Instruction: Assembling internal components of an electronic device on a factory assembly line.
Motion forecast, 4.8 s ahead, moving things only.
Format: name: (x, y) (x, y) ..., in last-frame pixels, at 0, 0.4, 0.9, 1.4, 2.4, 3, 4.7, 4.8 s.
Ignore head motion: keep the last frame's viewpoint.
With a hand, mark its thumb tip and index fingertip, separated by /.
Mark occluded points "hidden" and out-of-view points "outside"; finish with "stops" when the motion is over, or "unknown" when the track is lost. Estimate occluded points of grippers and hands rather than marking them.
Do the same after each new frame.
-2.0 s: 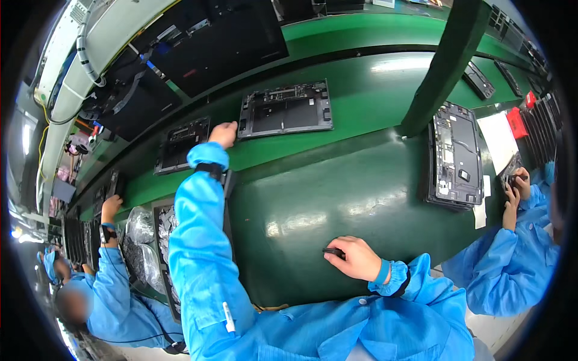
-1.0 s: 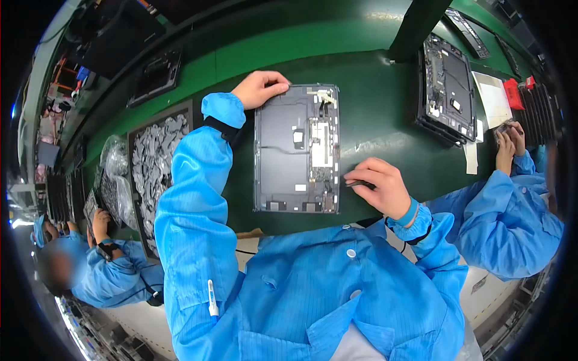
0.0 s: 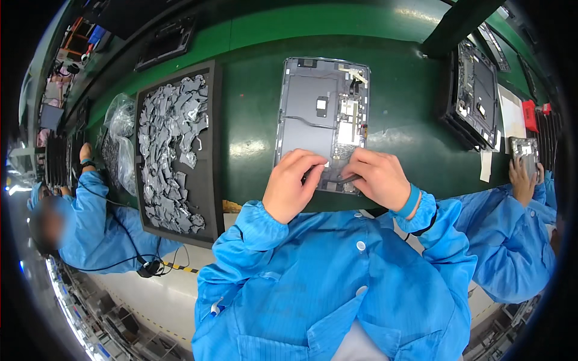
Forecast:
black tweezers: (349, 180) (350, 180) (356, 180) (388, 163) (374, 158) (381, 151) (390, 129) (391, 128)
left hand: (318, 168)/(322, 161) (322, 178)/(329, 168) (322, 190)/(340, 175) (324, 188)/(341, 173) (324, 179)/(348, 164) (336, 185)/(345, 166) (200, 134)/(200, 121) (201, 131)/(202, 119)
right hand: (355, 182)/(349, 173) (354, 177)/(352, 169) (357, 175)/(354, 168) (377, 155)/(379, 146) (364, 156)/(367, 152) (372, 157)/(380, 143) (379, 130)/(377, 116) (380, 130)/(378, 116)

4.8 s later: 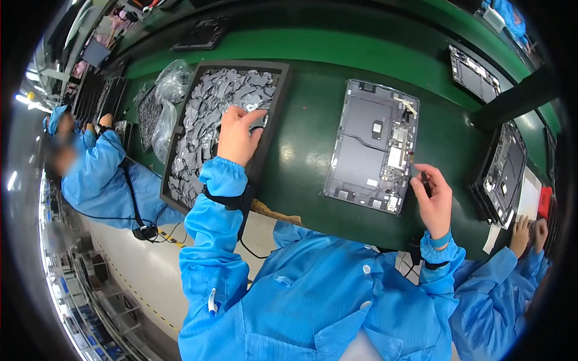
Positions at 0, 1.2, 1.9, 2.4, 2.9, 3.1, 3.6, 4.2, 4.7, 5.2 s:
black tweezers: (425, 182) (442, 135) (433, 142) stops
small gray module with wire: hidden (379, 123) (401, 110) (405, 111) stops
left hand: (254, 126)/(259, 114) (384, 122)/(387, 114) (397, 112)/(407, 104) (400, 111)/(411, 102) (402, 136)/(406, 130) (402, 135)/(404, 130) (401, 136)/(403, 130) (396, 137)/(401, 129) stops
right hand: (415, 180)/(417, 167) (435, 133)/(428, 135) (425, 140)/(427, 136) stops

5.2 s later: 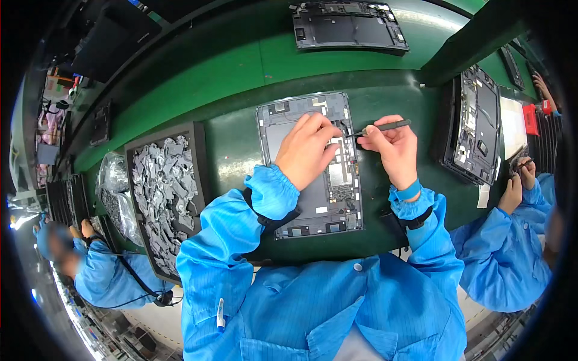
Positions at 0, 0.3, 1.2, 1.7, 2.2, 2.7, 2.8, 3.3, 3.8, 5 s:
open gray tablet chassis with circuit board: (310, 165) (310, 165) (310, 165) (310, 165) (310, 165) (309, 163) (306, 156) (154, 78) (135, 109) (135, 109)
open gray tablet chassis with circuit board: (349, 27) (349, 27) (349, 27) (349, 27) (349, 27) (349, 27) (349, 27) (349, 27) (349, 27) (311, 151)
black tweezers: (379, 128) (379, 128) (379, 131) (365, 136) (367, 144) (369, 152) (374, 145) (376, 176) (374, 176) (379, 210)
small gray module with wire: (332, 108) (332, 108) (332, 108) (332, 108) (332, 108) (332, 97) (325, 85) hidden hidden hidden
left hand: (335, 146)/(338, 135) (334, 146)/(342, 134) (334, 147)/(347, 133) (333, 144)/(343, 131) (334, 146)/(342, 131) (269, 153)/(260, 146) (266, 142)/(259, 133) (148, 99)/(147, 97) (225, 48)/(224, 52) (283, 81)/(283, 76)
right hand: (369, 128)/(375, 123) (368, 129)/(374, 123) (368, 131)/(375, 125) (373, 139)/(372, 131) (362, 143)/(354, 137) (353, 158)/(354, 145) (359, 146)/(355, 137) (363, 179)/(360, 176) (361, 178)/(360, 176) (371, 211)/(372, 203)

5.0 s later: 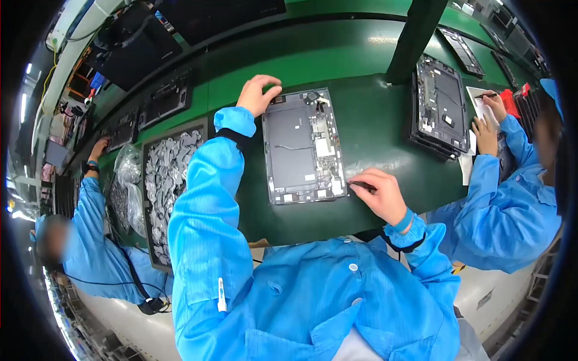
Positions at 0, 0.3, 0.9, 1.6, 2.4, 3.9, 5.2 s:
black tweezers: (362, 185) (338, 183) (339, 182) (341, 176) (370, 168) (349, 173) (355, 170)
left hand: (281, 91)/(280, 89) (305, 147)/(306, 140) (320, 198)/(325, 183) (319, 203)/(328, 180) (315, 193)/(330, 176) (312, 200)/(325, 183) (258, 205)/(257, 196)
right hand: (355, 186)/(355, 179) (339, 186)/(334, 179) (341, 183)/(336, 178) (340, 180)/(337, 172) (359, 172)/(361, 171) (350, 180)/(341, 175) (357, 174)/(349, 167)

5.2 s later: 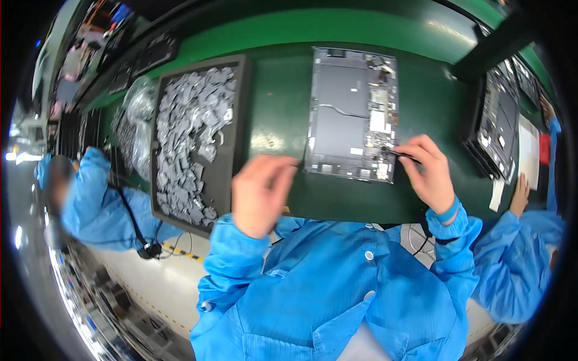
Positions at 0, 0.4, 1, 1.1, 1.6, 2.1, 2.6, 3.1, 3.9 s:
black tweezers: (402, 154) (404, 137) (392, 83) (390, 82) (419, 102) (414, 99) (413, 97) stops
small gray module with wire: hidden (202, 155) (170, 165) (214, 151) (371, 74) (372, 72) (372, 70) stops
left hand: (286, 169)/(287, 160) (211, 157)/(198, 147) (168, 164)/(161, 148) (205, 146)/(200, 122) (372, 74)/(376, 64) (372, 65)/(377, 57) (373, 63)/(378, 54) (376, 80)/(378, 72) (379, 95)/(378, 90)
right hand: (402, 159)/(397, 150) (400, 137)/(396, 126) (384, 88)/(392, 87) (386, 87)/(393, 86) (420, 94)/(414, 94) (407, 96)/(407, 95) (406, 93)/(405, 93) stops

